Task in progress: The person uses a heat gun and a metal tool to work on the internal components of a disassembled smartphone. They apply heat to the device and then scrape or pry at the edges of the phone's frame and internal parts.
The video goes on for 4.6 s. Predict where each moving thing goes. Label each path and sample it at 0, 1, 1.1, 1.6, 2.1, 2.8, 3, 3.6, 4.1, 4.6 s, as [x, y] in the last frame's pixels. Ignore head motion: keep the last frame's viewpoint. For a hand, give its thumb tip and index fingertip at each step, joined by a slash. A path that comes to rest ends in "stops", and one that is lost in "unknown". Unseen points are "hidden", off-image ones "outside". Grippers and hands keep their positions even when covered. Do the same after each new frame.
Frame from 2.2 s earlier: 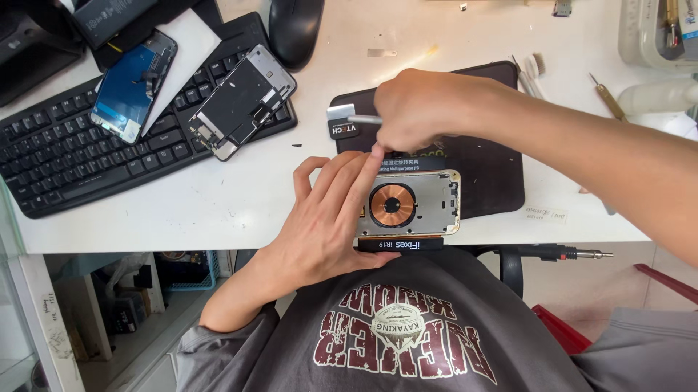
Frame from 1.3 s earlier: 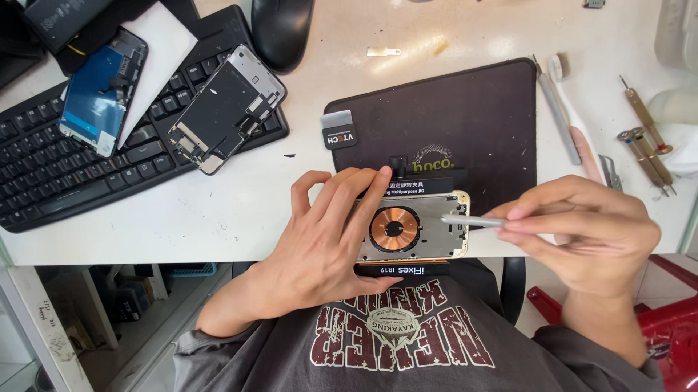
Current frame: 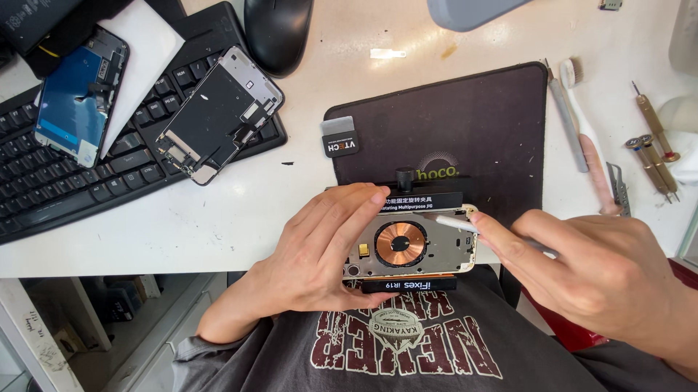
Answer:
silver metal scraping knife: [478, 229] [465, 229] [465, 229] [446, 231] [434, 234] [460, 232] [465, 232] [471, 237] [503, 281] [496, 283]
right hand: [506, 255]/[477, 221] [503, 261]/[466, 220] [504, 263]/[462, 218] [484, 266]/[453, 223] [484, 268]/[444, 219] [500, 264]/[457, 219] [499, 261]/[459, 218] [504, 266]/[471, 230] [534, 302]/[501, 275] [535, 302]/[489, 275]

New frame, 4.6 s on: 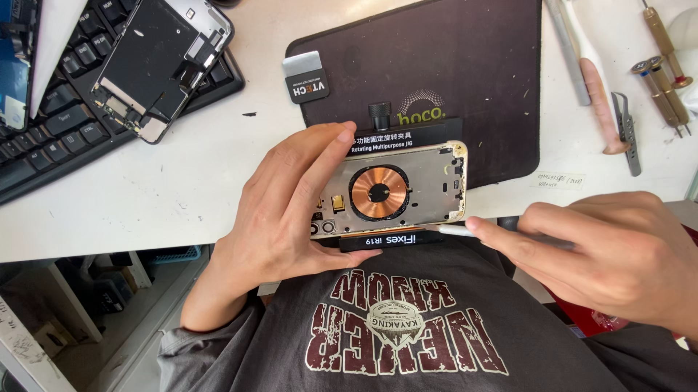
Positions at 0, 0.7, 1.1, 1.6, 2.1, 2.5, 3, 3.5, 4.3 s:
right hand: [529, 251]/[478, 224] [527, 261]/[464, 223] [531, 256]/[465, 225] [524, 260]/[465, 227] [523, 251]/[464, 226] [518, 258]/[468, 229] [519, 249]/[456, 223] [522, 254]/[461, 232] [514, 251]/[464, 234]

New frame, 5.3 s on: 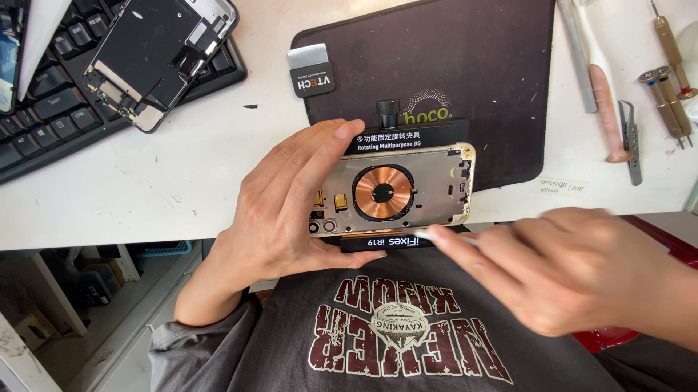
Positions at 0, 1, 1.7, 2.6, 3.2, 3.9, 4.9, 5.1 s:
silver metal scraping knife: [465, 240] [481, 238] [476, 239] [482, 240] [471, 245] [466, 246] stops
right hand: [499, 252]/[450, 231] [511, 265]/[462, 229] [498, 250]/[455, 232] [523, 259]/[462, 234] [501, 251]/[453, 241] [493, 257]/[447, 238] [495, 254]/[448, 240] [489, 247]/[449, 236]

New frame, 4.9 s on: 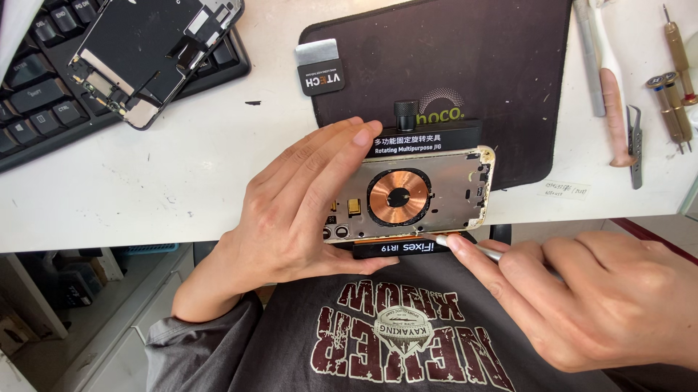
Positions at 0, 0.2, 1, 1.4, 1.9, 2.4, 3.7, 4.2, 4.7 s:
silver metal scraping knife: [482, 250] [481, 250] [467, 251] [481, 249] [470, 250] [487, 254] [519, 245] [537, 238] [541, 234]
left hand: [401, 262]/[364, 130] [399, 262]/[362, 132] [399, 263]/[362, 133] [401, 264]/[363, 133] [401, 266]/[365, 135] [399, 268]/[371, 141] [399, 279]/[407, 240] [375, 257]/[383, 238] [392, 240]/[380, 239]
right hand: [512, 259]/[464, 244] [507, 252]/[466, 241] [491, 253]/[446, 238] [509, 259]/[461, 249] [501, 255]/[452, 244] [513, 263]/[470, 248] [542, 273]/[499, 236] [548, 259]/[517, 232] [551, 257]/[515, 228]

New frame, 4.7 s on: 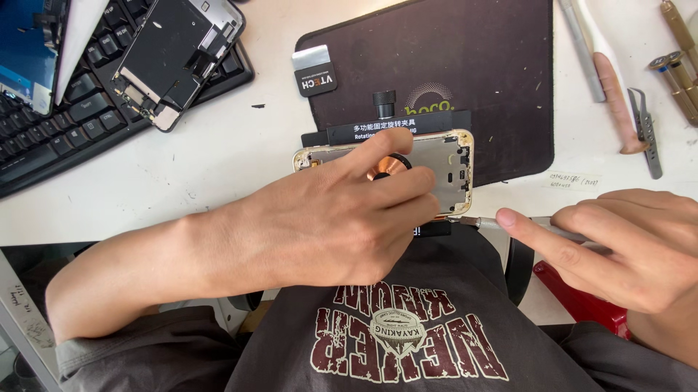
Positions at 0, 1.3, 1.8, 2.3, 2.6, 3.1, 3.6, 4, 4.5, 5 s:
silver metal scraping knife: [532, 225] [534, 224] [522, 225] [428, 314] [418, 327] [476, 240] [464, 245] [463, 246] [454, 252] [468, 248]
left hand: [373, 226]/[360, 225] [386, 226]/[384, 215] [331, 253]/[334, 229] [350, 365]/[323, 343] [327, 340]/[335, 321] [352, 298]/[282, 189] [370, 273]/[315, 163] [369, 267]/[311, 165] [364, 264]/[293, 157] [365, 262]/[293, 156]
right hand: [545, 250]/[504, 219] [527, 219]/[508, 212] [528, 220]/[499, 213] [469, 339]/[405, 305] [436, 343]/[387, 318] [494, 257]/[461, 233] [484, 266]/[444, 235] [514, 278]/[444, 247] [502, 298]/[440, 246] [531, 291]/[453, 246]

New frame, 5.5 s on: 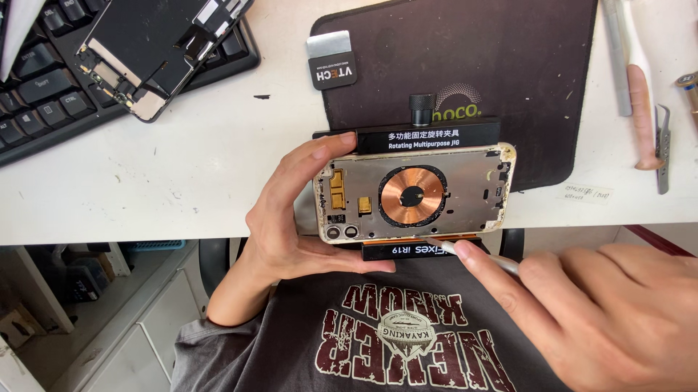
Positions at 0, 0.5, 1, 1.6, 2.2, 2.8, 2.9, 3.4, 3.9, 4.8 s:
silver metal scraping knife: [490, 258] [486, 259] [481, 262] [481, 261] [480, 260] [475, 261] [475, 260] [476, 259] [476, 258] [491, 261]
left hand: [387, 268]/[327, 150] [388, 268]/[325, 151] [385, 269]/[321, 145] [385, 271]/[316, 150] [384, 272]/[306, 152] [385, 272]/[308, 150] [386, 271]/[304, 154] [384, 272]/[302, 154] [385, 271]/[304, 154] [386, 272]/[300, 149]
right hand: [511, 352]/[477, 253] [527, 323]/[472, 259] [515, 295]/[468, 263] [511, 285]/[465, 259] [531, 289]/[465, 256] [513, 292]/[459, 258] [513, 290]/[458, 259] [523, 294]/[462, 258] [506, 270]/[458, 254] [513, 274]/[464, 256]

